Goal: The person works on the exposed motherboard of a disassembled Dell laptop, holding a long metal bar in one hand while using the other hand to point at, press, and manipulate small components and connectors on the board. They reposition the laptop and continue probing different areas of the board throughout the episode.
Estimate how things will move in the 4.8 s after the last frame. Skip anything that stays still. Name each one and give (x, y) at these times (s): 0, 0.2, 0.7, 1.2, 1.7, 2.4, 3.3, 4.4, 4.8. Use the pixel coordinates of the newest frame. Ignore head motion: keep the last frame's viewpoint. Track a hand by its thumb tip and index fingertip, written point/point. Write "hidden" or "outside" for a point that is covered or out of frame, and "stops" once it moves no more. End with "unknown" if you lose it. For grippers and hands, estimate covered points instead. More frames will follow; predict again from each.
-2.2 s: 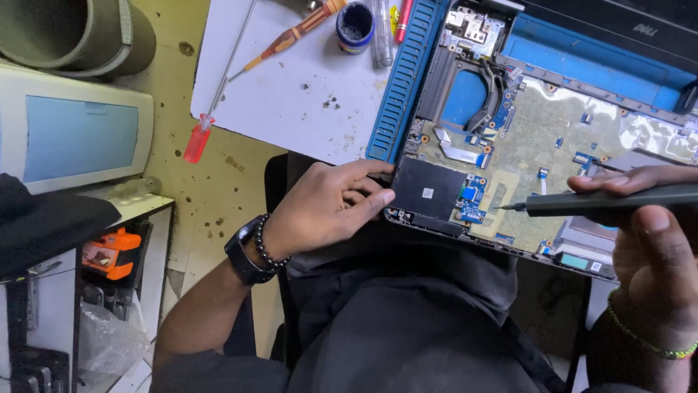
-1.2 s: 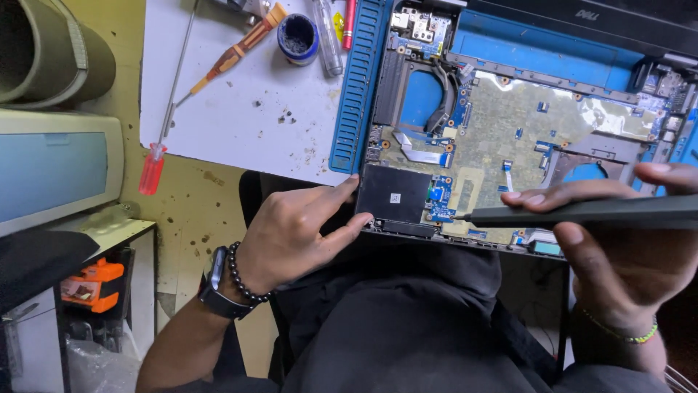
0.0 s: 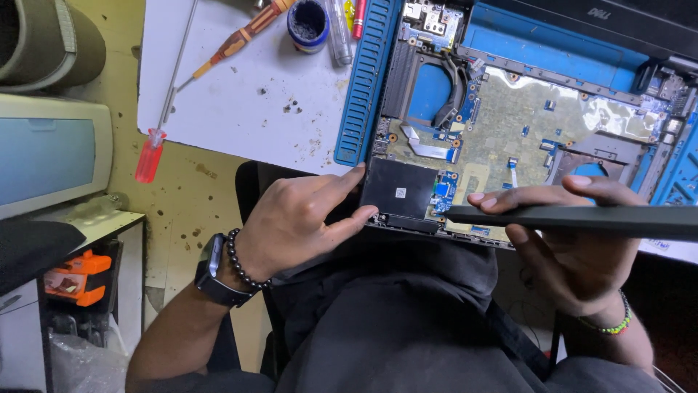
dark grey pen-style electric screwdriver: (583, 219) (583, 254) (574, 267) (568, 267) (568, 266) (568, 267) (570, 254) (571, 251) (582, 249)
right hand: (520, 232)/(568, 185) (510, 249)/(557, 216) (501, 258)/(516, 248) (507, 257)/(521, 240) (507, 256)/(517, 241) (514, 259)/(521, 243) (521, 257)/(562, 231) (522, 249)/(551, 227) (542, 252)/(585, 231)

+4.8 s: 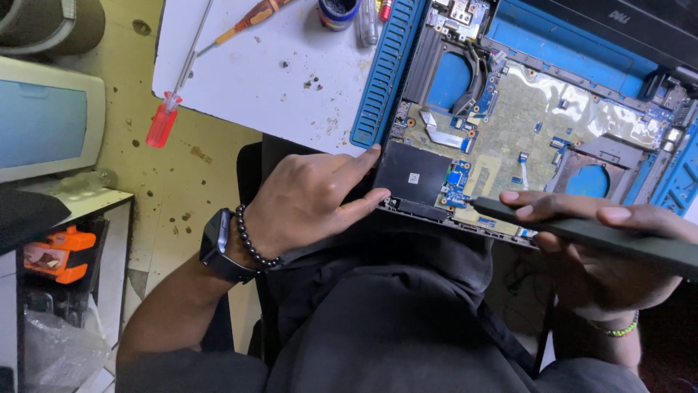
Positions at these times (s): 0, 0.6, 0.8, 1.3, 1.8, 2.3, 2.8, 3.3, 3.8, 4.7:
dark grey pen-style electric screwdriver: (594, 236) outside outside outside outside outside outside (697, 254) (657, 237) (630, 250)
left hand: (382, 195)/(375, 149) (588, 238)/(626, 194) (619, 230)/(665, 234) (673, 221)/(653, 214) (679, 167)/(664, 176) (682, 162)/(684, 179) (686, 212)/outside (459, 226)/(469, 204) (437, 211)/(451, 202) (439, 208)/(450, 202)
right hand: (553, 240)/(601, 218) outside outside outside outside outside outside (608, 250)/(676, 230) (570, 232)/(628, 204) (550, 238)/(590, 221)

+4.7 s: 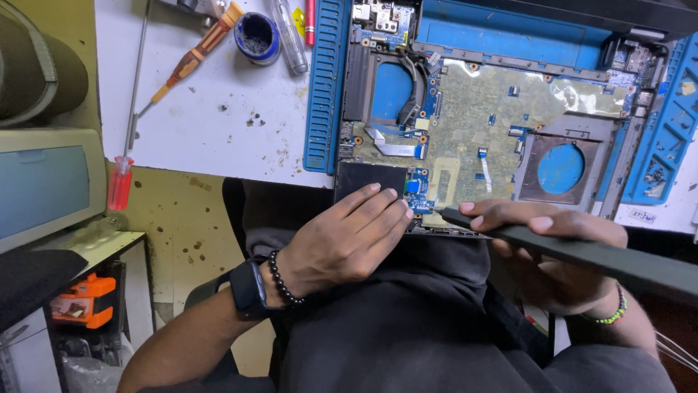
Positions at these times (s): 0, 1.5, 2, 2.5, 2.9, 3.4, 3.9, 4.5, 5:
dark grey pen-style electric screwdriver: (578, 251) (581, 251) (581, 249) (583, 231) (627, 233) outside outside outside (649, 236)
left hand: (399, 225)/(410, 216) (397, 225)/(409, 214) (398, 226)/(410, 215) (399, 226)/(409, 215) (444, 247)/(437, 214) (578, 229)/(594, 219) (684, 139)/(656, 161) (666, 119)/(644, 142) (663, 184)/(673, 161)
right hand: (505, 244)/(534, 226) (505, 242)/(523, 234) (504, 242)/(525, 230) (514, 236)/(552, 206) (559, 237)/(614, 210) outside outside outside (686, 232)/(663, 203)

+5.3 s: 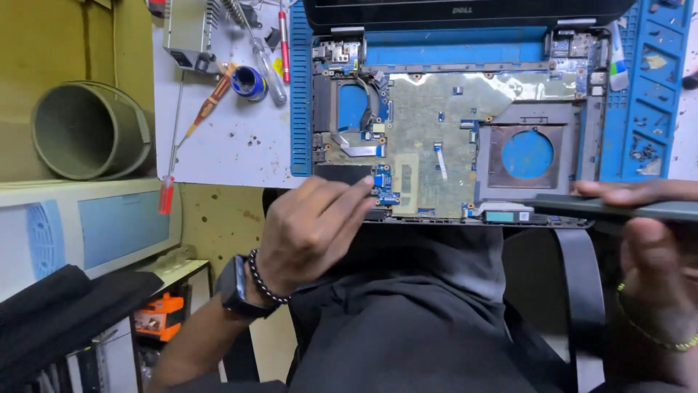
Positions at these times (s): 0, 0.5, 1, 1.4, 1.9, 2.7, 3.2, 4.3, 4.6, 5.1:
dark grey pen-style electric screwdriver: (622, 209) (491, 156) (522, 145) (524, 150) (518, 148) (503, 146) (501, 146) (512, 147) (529, 152) (549, 169)
left hand: (377, 203)/(374, 181) (369, 206)/(364, 184) (386, 210)/(392, 163) (380, 201)/(394, 160) (379, 198)/(389, 169) (376, 196)/(374, 156) (377, 194)/(376, 157) (388, 209)/(386, 157) (391, 205)/(391, 165) (395, 202)/(395, 172)
right hand: (641, 215)/(614, 194) (461, 171)/(497, 132) (478, 164)/(520, 127) (481, 169)/(524, 132) (477, 168)/(513, 128) (469, 167)/(500, 124) (470, 165)/(499, 120) (474, 168)/(501, 126) (475, 175)/(503, 135) (483, 187)/(513, 146)

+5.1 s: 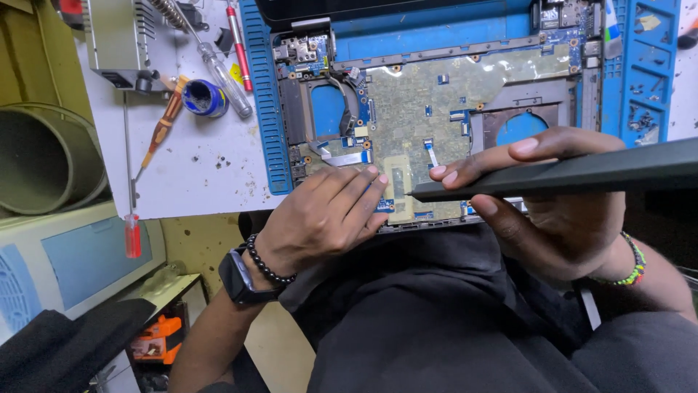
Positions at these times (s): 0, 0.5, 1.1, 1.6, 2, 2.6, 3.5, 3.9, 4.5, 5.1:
dark grey pen-style electric screwdriver: (567, 177) (579, 182) (582, 188) (567, 187) (542, 184) (543, 182) (564, 182) (583, 186) stops
left hand: (388, 211)/(384, 179) (360, 219)/(361, 173) (363, 233)/(356, 172) (353, 230)/(357, 173) (322, 220)/(309, 180) (320, 203)/(310, 170) (347, 198)/(328, 178) (380, 214)/(382, 170) (381, 209)/(387, 177) (383, 210)/(383, 177)
right hand: (488, 197)/(524, 155) (516, 202)/(557, 158) (517, 206)/(560, 162) (513, 205)/(552, 162) (516, 197)/(545, 156) (515, 196)/(547, 155) (522, 198)/(563, 155) (532, 203)/(584, 159) stops

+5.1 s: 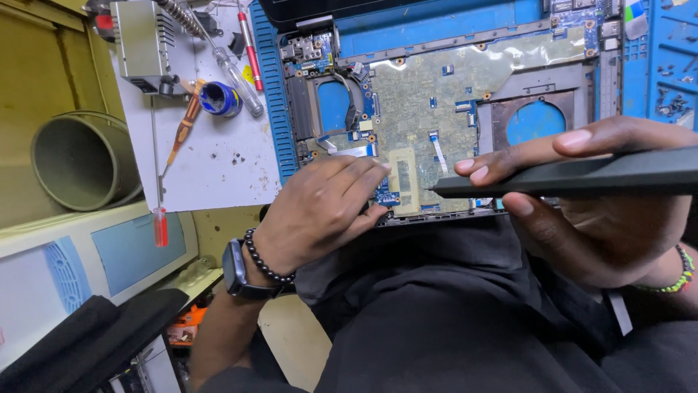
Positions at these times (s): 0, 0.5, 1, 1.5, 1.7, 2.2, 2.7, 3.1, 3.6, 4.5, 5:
dark grey pen-style electric screwdriver: (573, 178) (504, 174) (495, 172) (508, 174) (509, 176) (513, 178) (503, 181) (503, 179) (511, 176) (517, 176) (492, 163)
left hand: (384, 203)/(383, 171) (313, 215)/(315, 191) (322, 225)/(326, 177) (315, 203)/(333, 180) (314, 203)/(334, 184) (332, 226)/(334, 184) (328, 218)/(341, 182) (319, 215)/(338, 190) (326, 219)/(337, 190) (327, 219)/(336, 185) (309, 218)/(288, 179)
right hand: (525, 195)/(564, 145) (501, 187)/(507, 140) (496, 185)/(508, 137) (503, 187)/(509, 138) (500, 188)/(507, 142) (498, 190)/(494, 147) (500, 194)/(502, 144) (500, 191)/(508, 146) (499, 191)/(504, 147) (503, 192)/(517, 144) (500, 173)/(504, 129)

